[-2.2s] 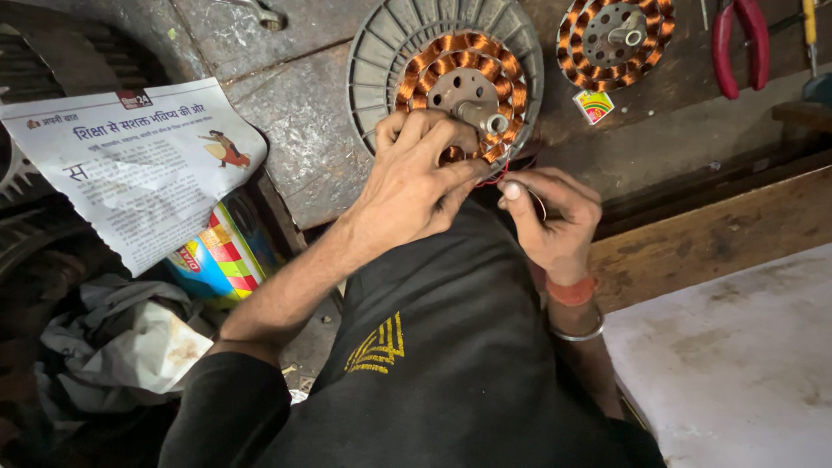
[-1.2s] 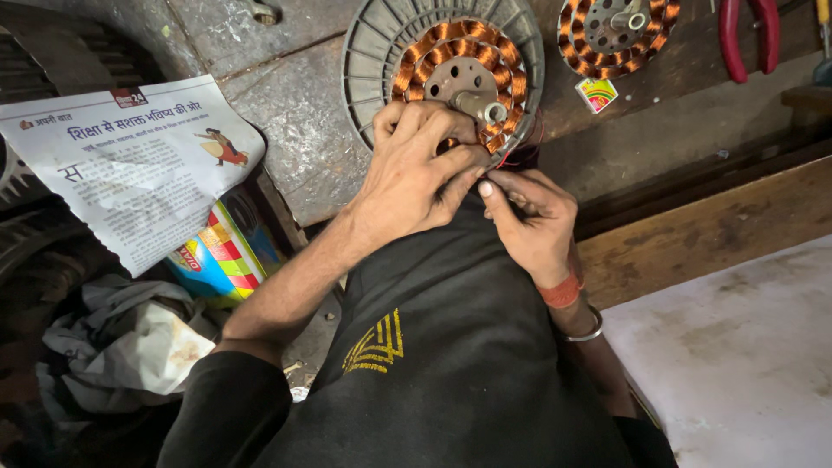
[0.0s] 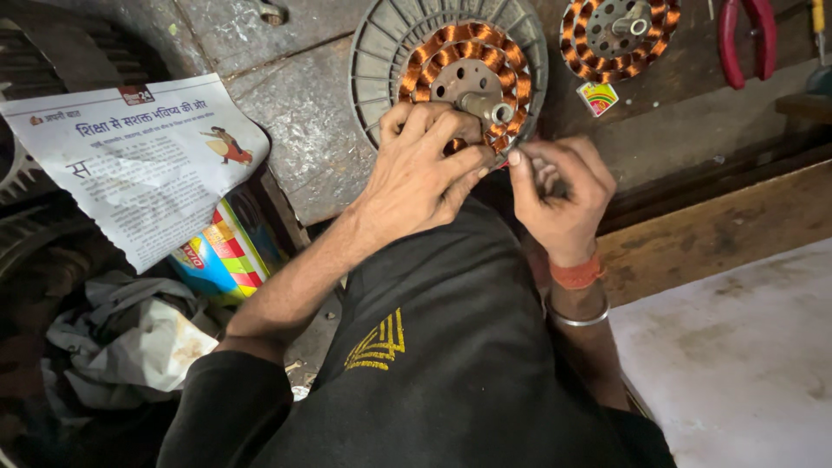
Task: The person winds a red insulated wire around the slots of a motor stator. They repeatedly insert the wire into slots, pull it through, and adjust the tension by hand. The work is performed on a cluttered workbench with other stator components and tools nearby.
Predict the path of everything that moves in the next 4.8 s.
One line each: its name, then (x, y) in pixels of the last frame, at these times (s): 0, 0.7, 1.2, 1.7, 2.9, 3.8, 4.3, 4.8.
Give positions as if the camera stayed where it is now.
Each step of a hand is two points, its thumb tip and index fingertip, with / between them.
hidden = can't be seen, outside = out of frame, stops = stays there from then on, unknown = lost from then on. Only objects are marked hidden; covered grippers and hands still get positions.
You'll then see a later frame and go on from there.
right hand: (514, 156)/(522, 152) (493, 193)/(502, 187) (495, 191)/(503, 187) (493, 192)/(500, 188) (498, 194)/(507, 189) (495, 188)/(504, 176) (502, 167)/(507, 158) (502, 168)/(508, 157)

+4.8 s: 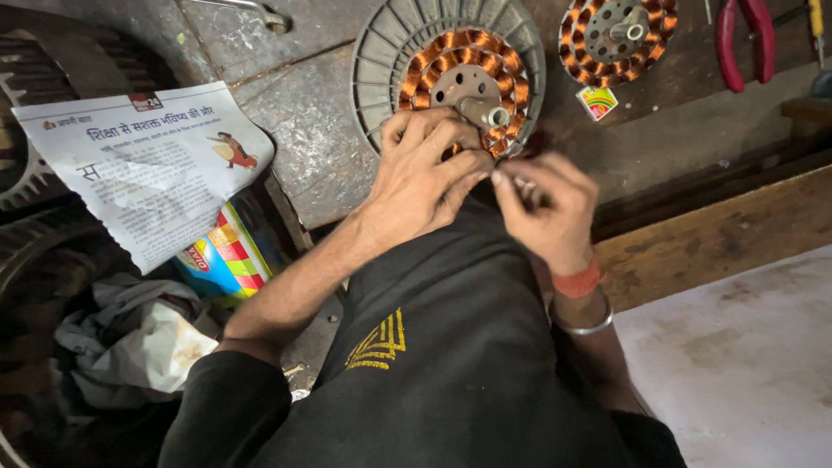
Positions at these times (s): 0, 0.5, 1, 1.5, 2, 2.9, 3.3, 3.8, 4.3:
right hand: (498, 173)/(503, 163) (489, 186)/(493, 175) (494, 188)/(498, 177) (485, 200)/(495, 192) (486, 192)/(494, 185) stops

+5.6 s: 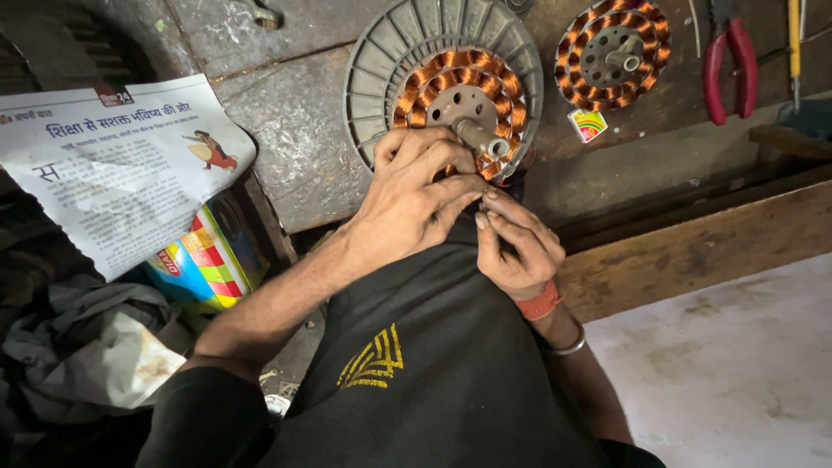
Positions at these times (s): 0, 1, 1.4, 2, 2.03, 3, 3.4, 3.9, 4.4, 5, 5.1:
right hand: (485, 210)/(493, 212) (504, 202)/(500, 186) (497, 199)/(498, 191) (486, 216)/(489, 204) (486, 215)/(490, 203) (482, 211)/(486, 201) (484, 211)/(489, 200) (503, 194)/(510, 188) (480, 207)/(488, 198) (479, 215)/(492, 210) (477, 214)/(489, 210)

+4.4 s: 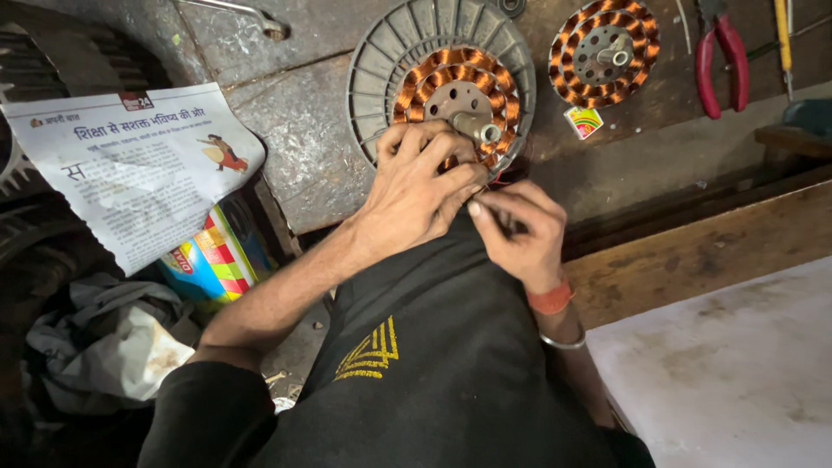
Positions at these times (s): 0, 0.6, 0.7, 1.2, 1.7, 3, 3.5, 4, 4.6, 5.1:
right hand: (479, 199)/(486, 190) (478, 205)/(489, 200) (475, 205)/(486, 199) (483, 202)/(488, 198) (483, 201)/(489, 197) (485, 202)/(491, 200) (504, 180)/(512, 172) (493, 184)/(499, 177) (491, 194)/(496, 185) (485, 208)/(493, 199)

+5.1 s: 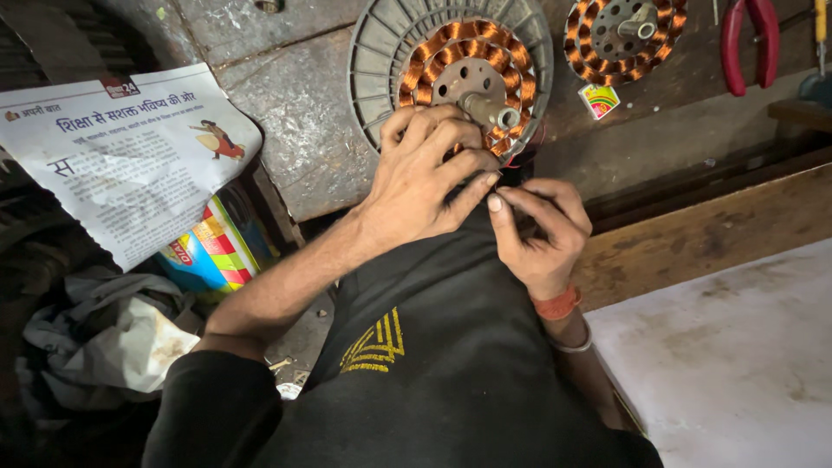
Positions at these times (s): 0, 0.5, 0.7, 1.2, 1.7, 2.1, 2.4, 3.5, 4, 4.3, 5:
left hand: (491, 182)/(488, 166) (490, 180)/(491, 164) (489, 182)/(492, 164) (487, 182)/(494, 163) (487, 182)/(491, 165) (485, 184)/(492, 167) (482, 179)/(490, 164) (484, 179)/(493, 163) (479, 178)/(492, 161) (474, 182)/(493, 162) (482, 177)/(490, 161)
right hand: (497, 198)/(507, 188) (495, 199)/(503, 190) (497, 195)/(502, 187) (497, 194)/(504, 189) (497, 194)/(503, 189) (496, 196)/(499, 190) (500, 190)/(506, 184) (497, 179)/(501, 175) (495, 184)/(500, 176) (492, 184)/(496, 176) (500, 180)/(509, 164)

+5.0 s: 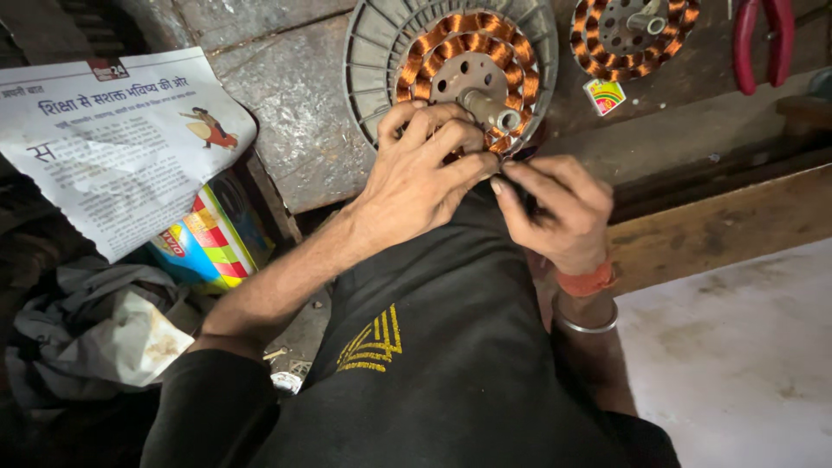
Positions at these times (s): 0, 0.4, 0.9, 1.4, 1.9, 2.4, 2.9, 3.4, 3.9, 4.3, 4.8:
right hand: (503, 180)/(513, 164) (504, 177)/(506, 166) (518, 169)/(503, 177) (504, 173)/(507, 164) (508, 185)/(520, 172) (504, 177)/(506, 174) (504, 178)/(505, 172) (510, 180)/(515, 171) (500, 178)/(505, 170) (511, 170)/(507, 182) (508, 175)/(502, 173)

